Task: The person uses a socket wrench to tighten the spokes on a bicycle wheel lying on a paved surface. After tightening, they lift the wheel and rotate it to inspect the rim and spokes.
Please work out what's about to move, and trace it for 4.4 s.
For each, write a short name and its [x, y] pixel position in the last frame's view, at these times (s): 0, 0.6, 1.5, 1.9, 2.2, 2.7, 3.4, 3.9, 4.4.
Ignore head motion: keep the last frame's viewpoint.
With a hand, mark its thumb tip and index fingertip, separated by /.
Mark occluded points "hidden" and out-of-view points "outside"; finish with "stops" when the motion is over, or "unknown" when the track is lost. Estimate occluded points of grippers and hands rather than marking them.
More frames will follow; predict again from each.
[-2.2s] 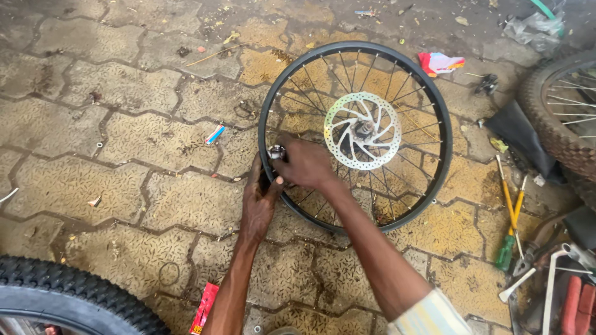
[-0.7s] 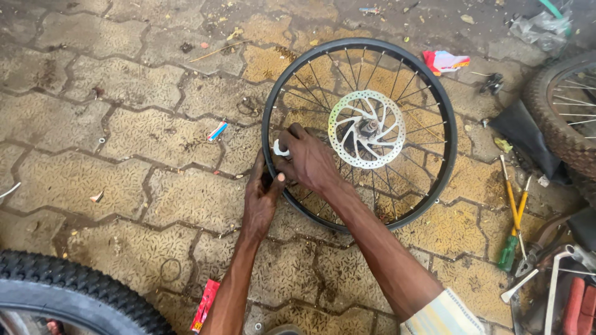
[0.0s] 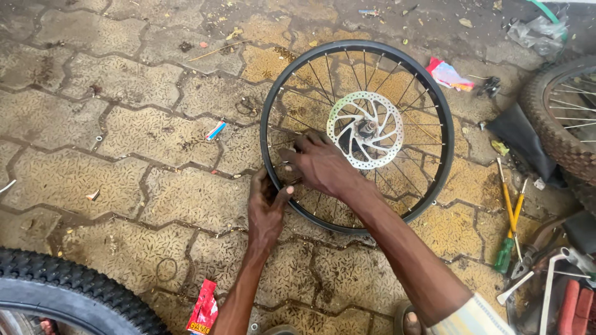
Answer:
small round silver spoke wrench: [290, 167] [280, 163] stops
right hand: [292, 173]/[286, 159] [287, 166]/[286, 161] [297, 157]/[290, 151] [286, 162]/[287, 154] [275, 170]/[275, 162] [289, 162]/[290, 153] [279, 170]/[277, 163] [283, 165]/[287, 156] [292, 153]/[290, 152]

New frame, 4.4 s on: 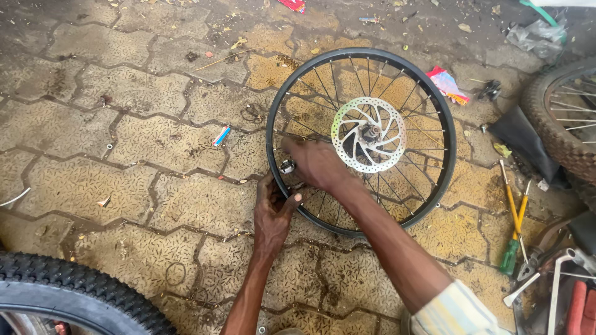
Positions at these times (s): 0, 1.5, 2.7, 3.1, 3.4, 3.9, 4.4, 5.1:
small round silver spoke wrench: [288, 167] [295, 154] [282, 145] [281, 151] [282, 146] stops
right hand: [296, 158]/[295, 157] [294, 166]/[294, 148] [287, 156]/[284, 142] [290, 150]/[286, 136] [293, 147]/[291, 142] [290, 148]/[295, 147] [286, 145]/[292, 149] [291, 149]/[291, 147]

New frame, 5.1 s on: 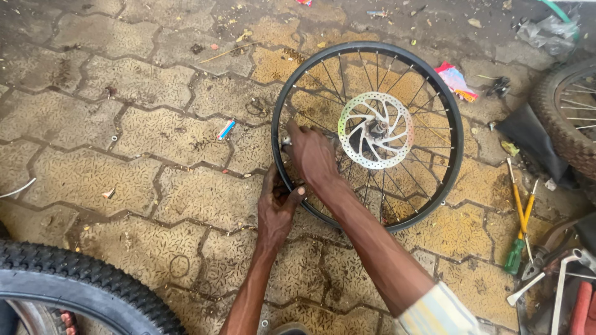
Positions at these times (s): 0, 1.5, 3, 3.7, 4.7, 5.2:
small round silver spoke wrench: [287, 141] [286, 142] [308, 155] [285, 148] stops
left hand: [303, 190]/[278, 163] [303, 191]/[276, 164] [286, 173]/[272, 149] [300, 176]/[274, 148] stops
right hand: [296, 145]/[296, 142] [294, 141]/[295, 143] [303, 166]/[308, 146] [295, 149]/[290, 147] [287, 153]/[291, 139] [299, 159]/[300, 153]

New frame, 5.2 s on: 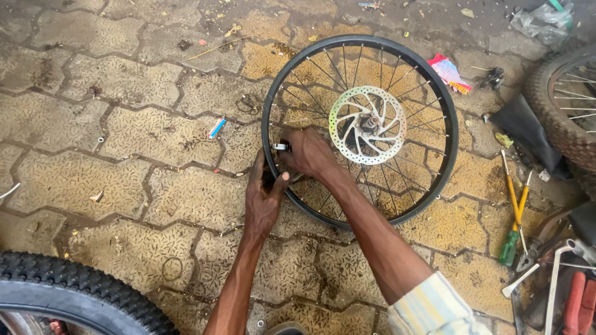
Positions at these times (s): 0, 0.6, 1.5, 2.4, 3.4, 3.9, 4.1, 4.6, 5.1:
left hand: [288, 174]/[263, 145] [287, 176]/[264, 148] [286, 175]/[263, 149] [288, 175]/[262, 148] [286, 177]/[263, 147] [284, 179]/[264, 147] [286, 178]/[264, 147] [284, 175]/[263, 149] [292, 185]/[266, 152]
right hand: [291, 156]/[291, 151] [272, 152]/[273, 145] [279, 158]/[282, 146] [289, 154]/[287, 145] [286, 158]/[287, 151] [292, 153]/[292, 150] [281, 160]/[281, 140] [290, 143]/[292, 141] [292, 149]/[280, 141]

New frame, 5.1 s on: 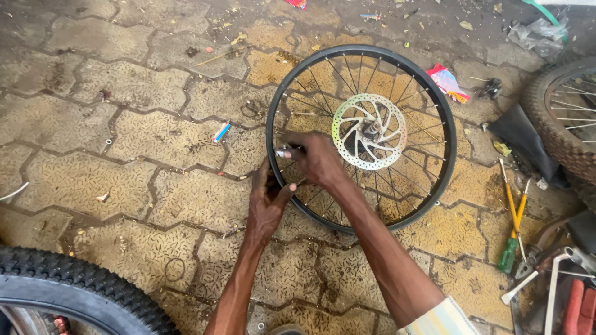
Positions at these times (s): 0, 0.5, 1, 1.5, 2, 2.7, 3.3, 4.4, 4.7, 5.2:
right hand: [295, 152]/[285, 145] [282, 160]/[286, 145] [293, 161]/[297, 152] [292, 162]/[295, 155] [274, 163]/[274, 150] [279, 163]/[283, 140] [289, 158]/[293, 146] [285, 160]/[289, 158] [286, 146]/[287, 145] [291, 163]/[291, 158]

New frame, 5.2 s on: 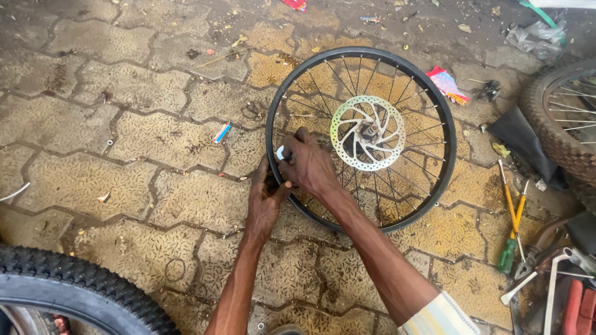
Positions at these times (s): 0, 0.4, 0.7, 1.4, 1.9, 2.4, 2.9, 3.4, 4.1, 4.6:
left hand: [292, 186]/[271, 153] [280, 167]/[264, 146] [295, 181]/[269, 152] [293, 179]/[268, 150] [301, 189]/[269, 149] stops
right hand: [291, 164]/[291, 159] [291, 168]/[291, 145] [292, 157]/[284, 145] [277, 162]/[275, 145] [278, 157]/[281, 150] [282, 152]/[285, 138] [293, 145]/[292, 142] [293, 158]/[286, 144] [286, 152]/[290, 139] [294, 147]/[293, 138]

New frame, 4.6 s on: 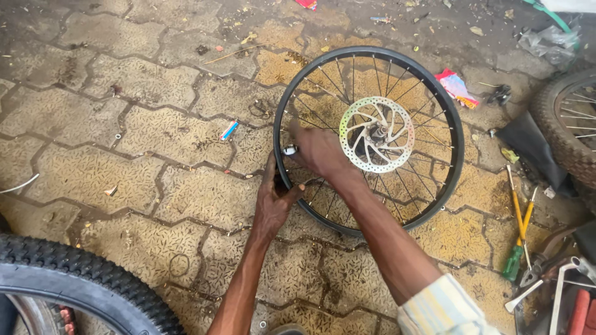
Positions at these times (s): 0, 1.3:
right hand: [301, 146]/[300, 137] [287, 158]/[289, 144]

